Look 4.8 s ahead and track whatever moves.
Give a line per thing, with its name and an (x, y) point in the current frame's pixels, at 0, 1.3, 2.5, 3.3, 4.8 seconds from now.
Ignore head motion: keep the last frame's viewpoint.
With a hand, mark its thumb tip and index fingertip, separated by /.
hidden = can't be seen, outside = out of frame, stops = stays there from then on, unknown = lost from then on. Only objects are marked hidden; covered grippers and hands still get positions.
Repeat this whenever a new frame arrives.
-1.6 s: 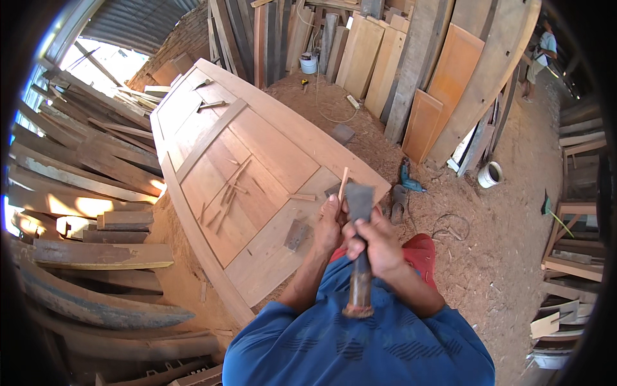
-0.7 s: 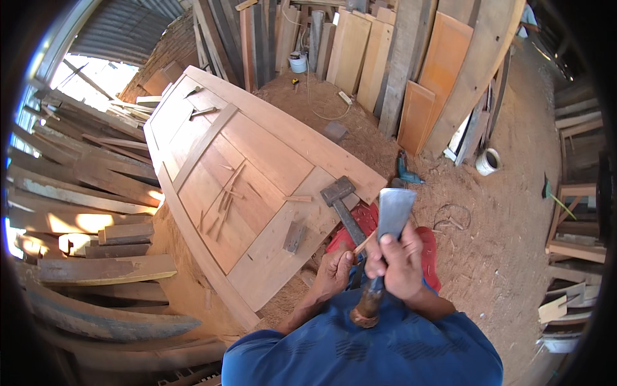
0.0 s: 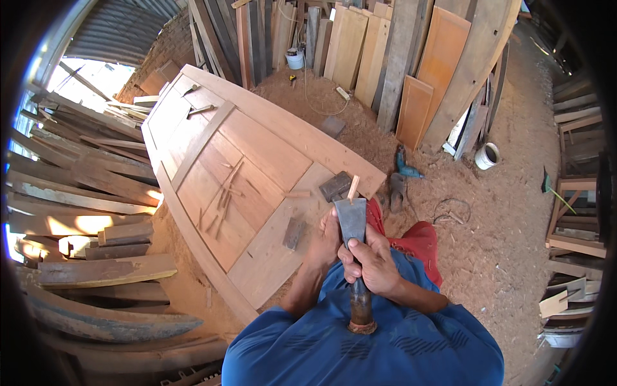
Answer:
wide chisel with wooden handle: (357, 262) (397, 254) (353, 260) (360, 263) (396, 229)
thin wooden peg: (351, 194) (358, 247) (347, 195) (356, 199) hidden
dark mallet: (337, 196) (337, 196) (337, 196) (337, 196) (305, 218)
left hand: (332, 209)/(353, 213) (342, 251)/(348, 261) (333, 210)/(346, 208) (339, 217)/(352, 211) (311, 230)/(312, 239)
right hand: (350, 241)/(341, 233) (404, 227)/(398, 217) (346, 235)/(338, 229) (353, 239)/(348, 237) (392, 212)/(388, 210)

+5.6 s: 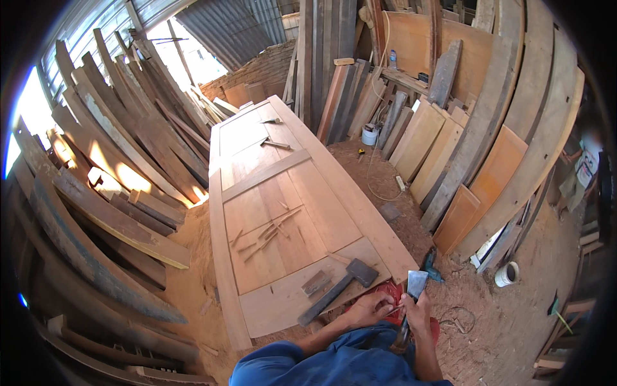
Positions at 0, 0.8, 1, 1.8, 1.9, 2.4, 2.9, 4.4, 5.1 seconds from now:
wide chisel with wooden handle: (409, 311) (411, 313) (407, 313) (427, 279) (425, 283) (413, 302) (414, 305) (373, 322) (380, 319)
thin wooden peg: (393, 310) (392, 318) (390, 318) hidden hidden hidden (400, 310) (391, 262) (393, 254)
left hand: (390, 308)/(390, 302) (348, 314)/(408, 290) (289, 380)/outside (397, 336)/outside (393, 338)/outside (379, 317)/(468, 385) (396, 315)/(396, 318) (375, 265)/(381, 280) (368, 258)/(381, 271)
right hand: (404, 295)/(409, 291) (404, 298)/(408, 296) (402, 299)/(406, 296) (414, 298)/(418, 295) (407, 296)/(411, 293) (407, 299)/(411, 297) (411, 292)/(417, 287) (377, 298)/(371, 296) (386, 292)/(382, 290)

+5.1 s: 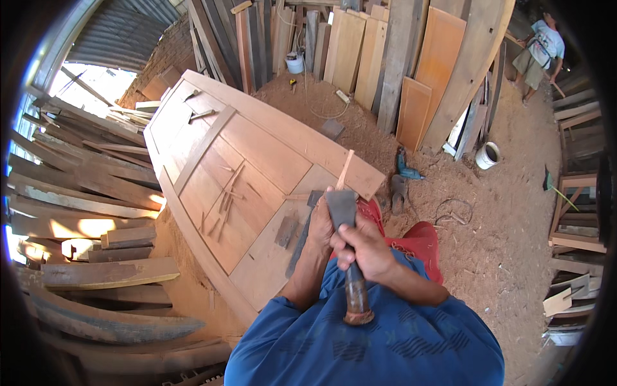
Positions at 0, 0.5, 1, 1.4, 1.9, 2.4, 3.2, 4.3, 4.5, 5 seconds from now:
wide chisel with wooden handle: (350, 255) (364, 262) (406, 248) (386, 217) (378, 223) (351, 264) (355, 265) (335, 253) (344, 260) (353, 261)
thin wooden peg: (344, 174) (351, 205) (358, 253) (357, 230) (347, 199) (354, 181) (347, 183) (313, 175) (330, 182) (343, 183)
left hand: (318, 189)/(338, 196) (328, 218)/(353, 230) (342, 258)/(346, 279) (343, 230)/(355, 253) (333, 207)/(346, 226) (332, 194)/(350, 211) (330, 208)/(347, 210) (314, 202)/(323, 208) (319, 204)/(335, 214) (326, 202)/(346, 212)
right hand: (344, 223)/(339, 221) (357, 236)/(349, 235) (411, 228)/(407, 214) (366, 206)/(372, 191) (380, 193)/(377, 193) (344, 238)/(336, 237) (347, 241)/(338, 241) (322, 228)/(312, 217) (334, 236)/(326, 234) (345, 238)/(338, 238)

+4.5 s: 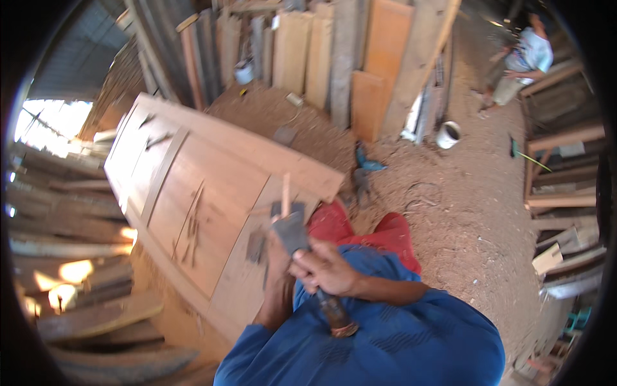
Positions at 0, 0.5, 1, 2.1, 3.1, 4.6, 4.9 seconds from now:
wide chisel with wooden handle: (311, 273) (321, 273) (305, 268) (319, 269) (309, 273) (338, 255) (315, 275)
thin wooden peg: (285, 196) (298, 195) (284, 184) (306, 198) (295, 193) (293, 223) (299, 195)
left hand: (278, 219)/(296, 227) (284, 218)/(306, 223) (270, 208)/(287, 210) (283, 218)/(308, 228) (278, 207)/(298, 216) (284, 235)/(300, 251) (278, 213)/(301, 216)
right hand: (297, 252)/(288, 251) (307, 252)/(300, 252) (292, 239)/(284, 241) (313, 245)/(303, 239) (296, 247)/(290, 246) (331, 226)/(325, 225) (301, 251)/(295, 249)

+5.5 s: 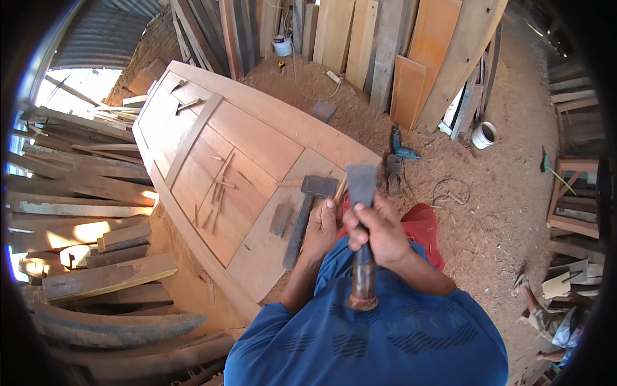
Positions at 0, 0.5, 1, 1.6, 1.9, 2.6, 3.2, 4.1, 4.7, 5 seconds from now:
wide chisel with wooden handle: (362, 236) (357, 252) (400, 213) (387, 203) (372, 221) (354, 254) (406, 235) (363, 231) (365, 250) (389, 208)
thin wooden peg: (340, 191) (349, 180) (345, 217) (359, 211) (345, 193) (347, 177) (344, 230) (342, 180) (344, 207) (350, 215)
left hand: (329, 201)/(340, 217) (334, 212)/(342, 220) (336, 232)/(336, 244) (346, 219)/(359, 235) (332, 200)/(348, 215) (325, 197)/(350, 200) (325, 235)/(338, 255) (330, 181)/(353, 190) (336, 204)/(352, 221) (335, 216)/(350, 242)
right hand: (358, 204)/(352, 201) (351, 227)/(339, 221) (394, 191)/(396, 182) (372, 190)/(378, 173) (375, 187)/(371, 185) (348, 228)/(340, 228) (414, 208)/(409, 201) (360, 197)/(354, 197) (364, 221)/(358, 222) (378, 188)/(382, 178)

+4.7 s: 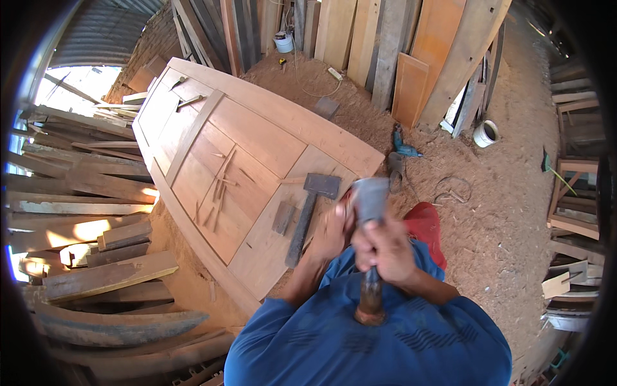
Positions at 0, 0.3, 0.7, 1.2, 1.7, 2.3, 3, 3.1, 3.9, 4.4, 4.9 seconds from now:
wide chisel with wooden handle: (370, 249) (394, 207) (387, 201) (354, 250) (403, 232) (355, 253) (393, 208) (394, 206) (362, 252) (393, 208) (388, 208)
thin wooden peg: (348, 205) (354, 213) (359, 200) (350, 174) (349, 220) (350, 175) (364, 210) (366, 210) (365, 209) (364, 209) (355, 190)
left hand: (340, 202)/(357, 220) (339, 214)/(354, 240) (342, 210)/(356, 234) (328, 198)/(347, 194) (335, 232)/(340, 252) (325, 200)/(349, 205) (352, 226)/(353, 237) (355, 224)/(357, 234) (340, 206)/(354, 211) (361, 217)/(361, 218) (341, 198)/(353, 216)
right hand: (369, 220)/(363, 221) (383, 186)/(387, 176) (381, 176)/(382, 170) (346, 223)/(339, 221) (408, 205)/(404, 201) (347, 227)/(339, 225) (375, 193)/(382, 172) (376, 191)/(384, 169) (358, 223)/(351, 220) (377, 193)/(384, 179) (392, 177)/(390, 175)

